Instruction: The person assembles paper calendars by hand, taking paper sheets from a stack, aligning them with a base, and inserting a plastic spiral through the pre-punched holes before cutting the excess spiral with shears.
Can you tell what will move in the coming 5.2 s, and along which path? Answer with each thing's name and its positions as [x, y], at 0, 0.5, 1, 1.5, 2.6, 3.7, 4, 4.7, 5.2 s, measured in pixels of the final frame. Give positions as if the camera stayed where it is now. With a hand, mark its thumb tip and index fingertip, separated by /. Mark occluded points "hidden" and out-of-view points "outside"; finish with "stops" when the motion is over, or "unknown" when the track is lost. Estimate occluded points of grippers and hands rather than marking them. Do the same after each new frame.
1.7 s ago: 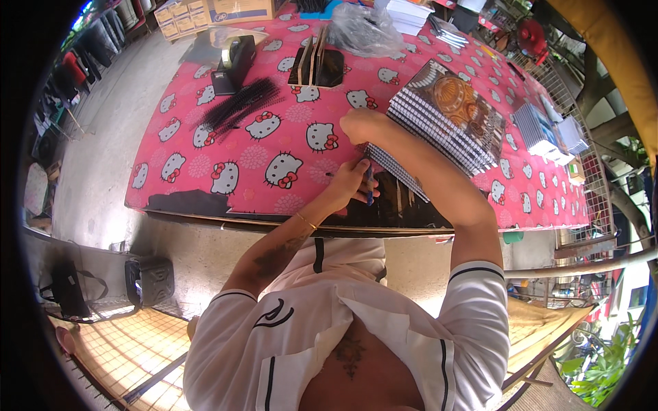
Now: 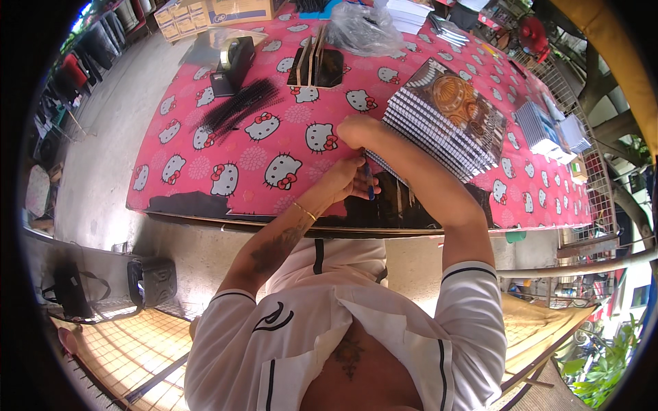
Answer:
blue-handled shears: [369, 177] [352, 178] [315, 173] [315, 174] [387, 133] [379, 141] [378, 144] [372, 134] [371, 151]
black spiral offcuts: hidden hidden [371, 15] [367, 29] [372, 21] stops
left hand: [362, 157]/[369, 171] [352, 157]/[358, 169] [312, 165]/[318, 166] [313, 173]/[318, 173] [375, 115]/[387, 121] [373, 125]/[376, 120] [368, 129]/[379, 129] [377, 136]/[365, 120] [371, 137]/[371, 139]
right hand: [358, 142]/[354, 140] [315, 111]/[312, 111] outside/[373, 1] [359, 17]/[385, 22] [405, 116]/[390, 95] stops

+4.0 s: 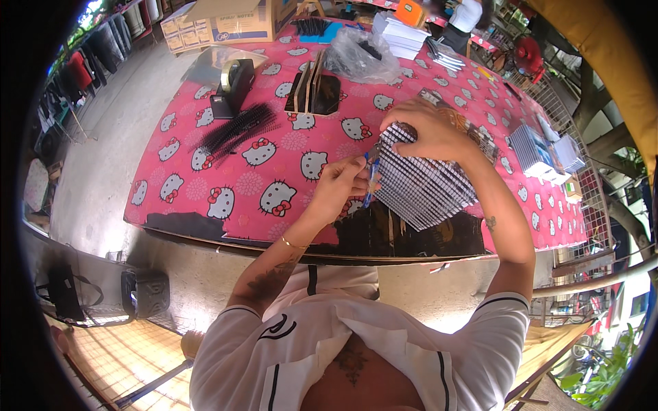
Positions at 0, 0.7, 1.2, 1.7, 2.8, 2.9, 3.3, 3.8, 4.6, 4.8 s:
blue-handled shears: [371, 175] [366, 165] [364, 181] [364, 182] [358, 178] [361, 191] [360, 193] stops
left hand: [362, 160]/[373, 160] [370, 168]/[359, 151] [365, 168]/[365, 170] [361, 166]/[367, 175] [361, 177]/[353, 172] [356, 176]/[360, 184] [356, 178]/[358, 188] [351, 177]/[361, 189] [356, 188]/[358, 191] [354, 187]/[359, 190]

